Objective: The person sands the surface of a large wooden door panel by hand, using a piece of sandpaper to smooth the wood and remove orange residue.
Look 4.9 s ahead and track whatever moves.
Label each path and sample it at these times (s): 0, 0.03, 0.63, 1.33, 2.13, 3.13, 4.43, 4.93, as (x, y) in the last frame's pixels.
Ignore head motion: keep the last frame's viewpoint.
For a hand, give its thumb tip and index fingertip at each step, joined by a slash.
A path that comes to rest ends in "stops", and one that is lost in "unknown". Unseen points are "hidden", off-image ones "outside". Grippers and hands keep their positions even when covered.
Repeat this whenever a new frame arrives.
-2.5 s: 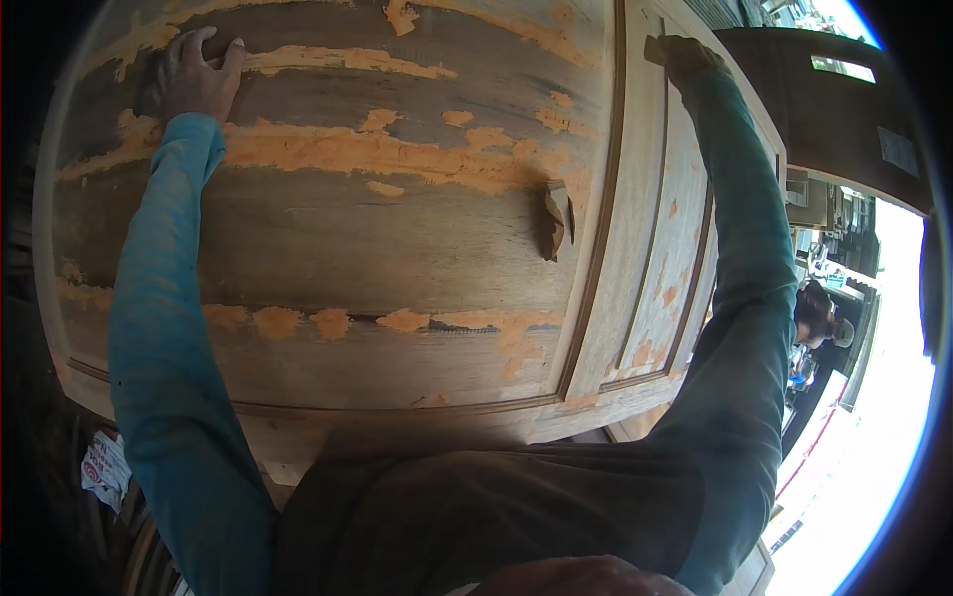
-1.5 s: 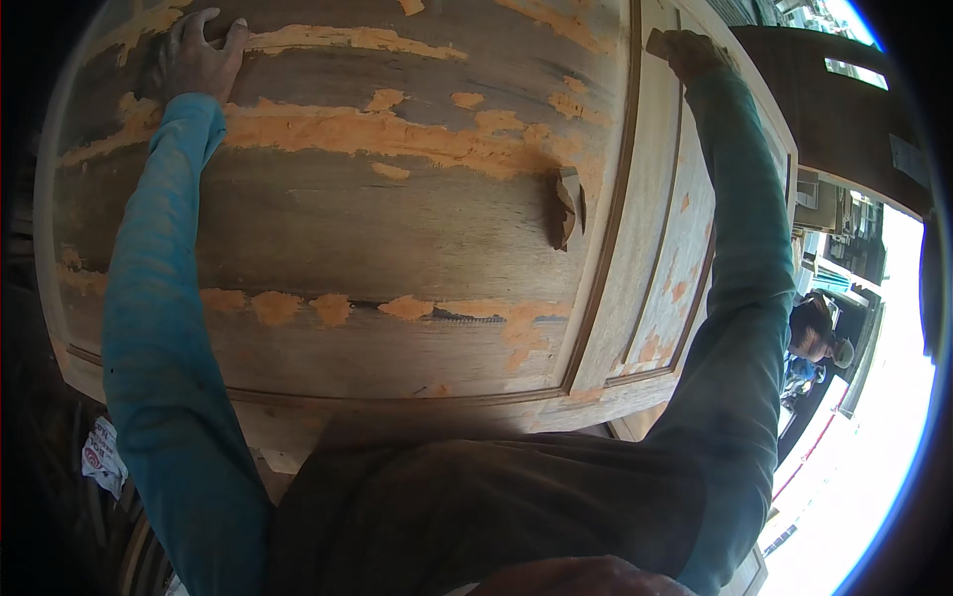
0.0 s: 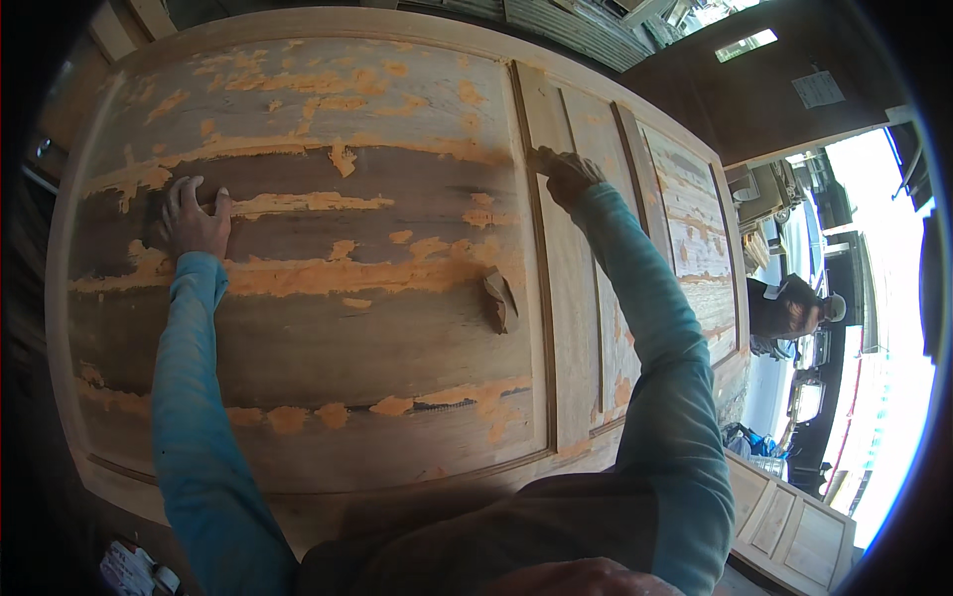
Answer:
metal putty knife with wooden handle: (554, 165) (555, 169) (561, 266) (563, 273) (547, 232) (535, 161) (500, 158) (452, 199)
folded brown sandpaper: (500, 301) (500, 301) (500, 301) (500, 301) (500, 301) (500, 301) (500, 301) (513, 284)
right hand: (555, 171)/(543, 156) (555, 179)/(542, 158) (555, 289)/(558, 252) (567, 278)/(568, 254) (547, 245)/(552, 220) (528, 167)/(524, 167) (500, 168)/(498, 160) (479, 283)/(496, 256)

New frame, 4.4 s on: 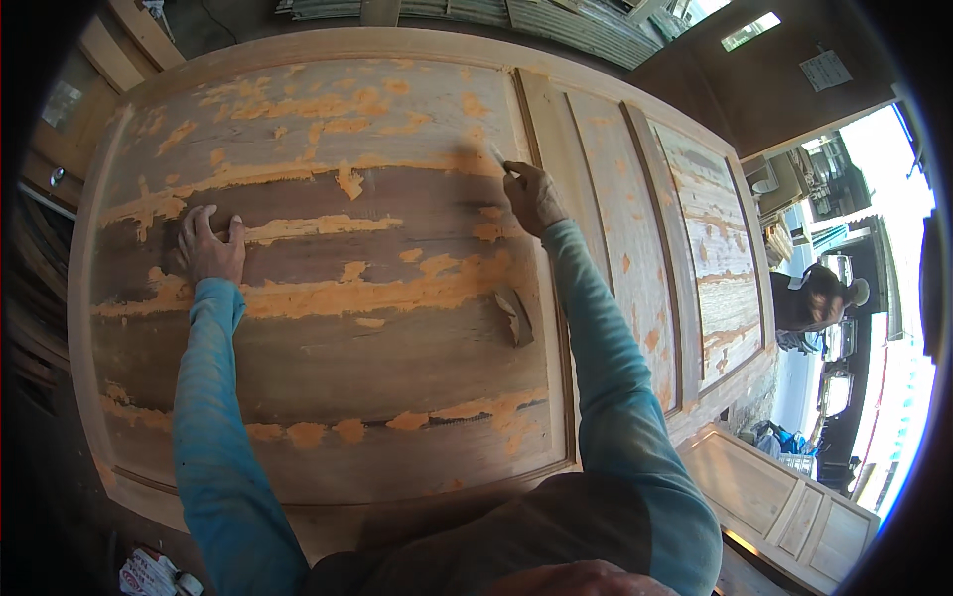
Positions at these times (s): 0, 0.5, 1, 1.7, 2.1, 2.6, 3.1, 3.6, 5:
metal putty knife with wooden handle: (508, 170) (459, 215) stops
folded brown sandpaper: (514, 316) (526, 295) (573, 277) (548, 143) (556, 187) (544, 123) (558, 207) (567, 271) (575, 302)
right hand: (508, 180)/(507, 171) (492, 296)/(507, 269) (556, 270)/(565, 255) (523, 140)/(534, 133) (540, 187)/(550, 181) (527, 124)/(534, 123) (538, 205)/(543, 206) (542, 266)/(546, 263) (549, 290)/(552, 286)

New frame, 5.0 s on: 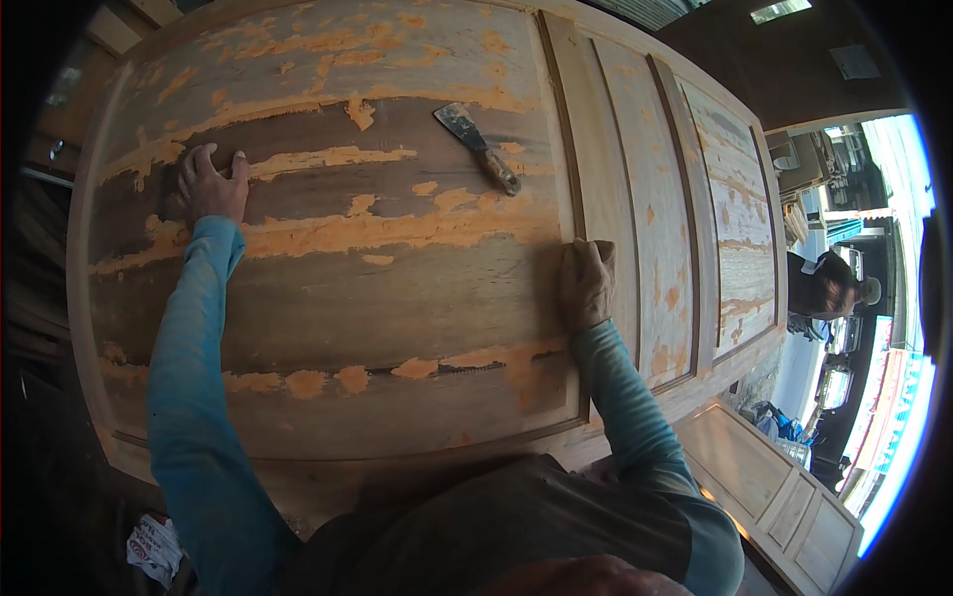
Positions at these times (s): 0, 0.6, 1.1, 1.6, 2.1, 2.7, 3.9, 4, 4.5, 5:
folded brown sandpaper: (596, 253) (573, 161) (562, 51) (592, 211) (592, 259) (589, 316) (596, 318) (595, 345) (598, 381) (600, 244)
left hand: (233, 156)/(208, 146) (221, 167)/(197, 158) (225, 171)/(204, 159) (226, 158)/(201, 144) (233, 139)/(206, 122) (231, 153)/(206, 143) unknown
right hand: (569, 239)/(572, 235) (546, 163)/(551, 161) (538, 51)/(542, 48) (562, 211)/(566, 207) (566, 200)/(573, 195) (564, 314)/(570, 309) (569, 321)/(579, 315) (567, 340)/(576, 334) (577, 367)/(584, 363) (570, 240)/(575, 241)

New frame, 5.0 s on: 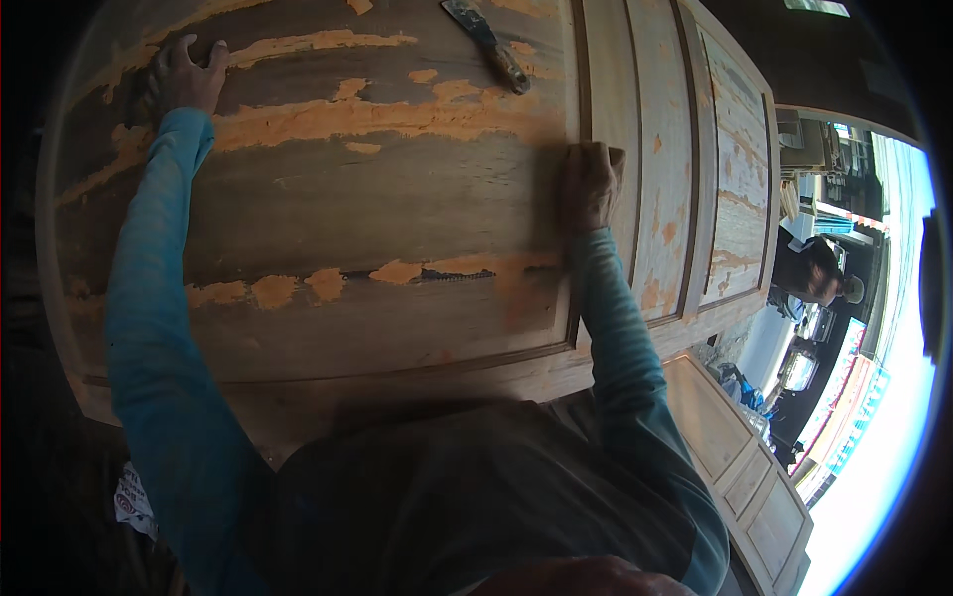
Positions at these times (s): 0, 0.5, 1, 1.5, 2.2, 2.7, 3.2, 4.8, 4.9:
folded brown sandpaper: (608, 159) (601, 75) (593, 52) (595, 43) (597, 30) (603, 42) (602, 31) (622, 398) (637, 363)
left hand: (219, 50)/(190, 37) (215, 46)/(187, 39) (210, 52)/(189, 42) (203, 48)/(181, 41) (211, 52)/(192, 43) (217, 46)/(197, 36) (218, 50)/(196, 40) (241, 118)/(214, 90) (265, 189)/(227, 157)
right hand: (576, 151)/(580, 153) (568, 65)/(576, 63) (564, 45)/(568, 48) outside (569, 26)/(574, 29) (575, 33)/(582, 35) (572, 22)/(578, 26) (633, 387)/(632, 381) (648, 353)/(652, 346)

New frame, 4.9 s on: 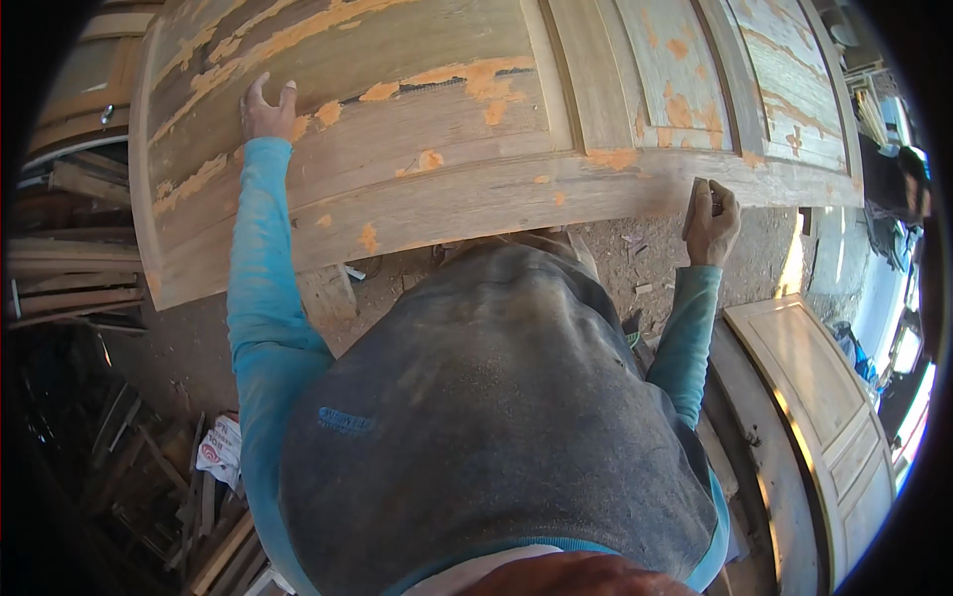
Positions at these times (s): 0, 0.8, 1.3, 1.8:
folded brown sandpaper: (695, 206) (521, 128) (479, 138) (480, 135)
left hand: (291, 83)/(265, 74) (285, 157)/(259, 150) (231, 251)/(208, 261) (229, 247)/(205, 260)
right hand: (703, 187)/(710, 185) (519, 153)/(506, 143) (469, 160)/(454, 152) (463, 161)/(446, 154)

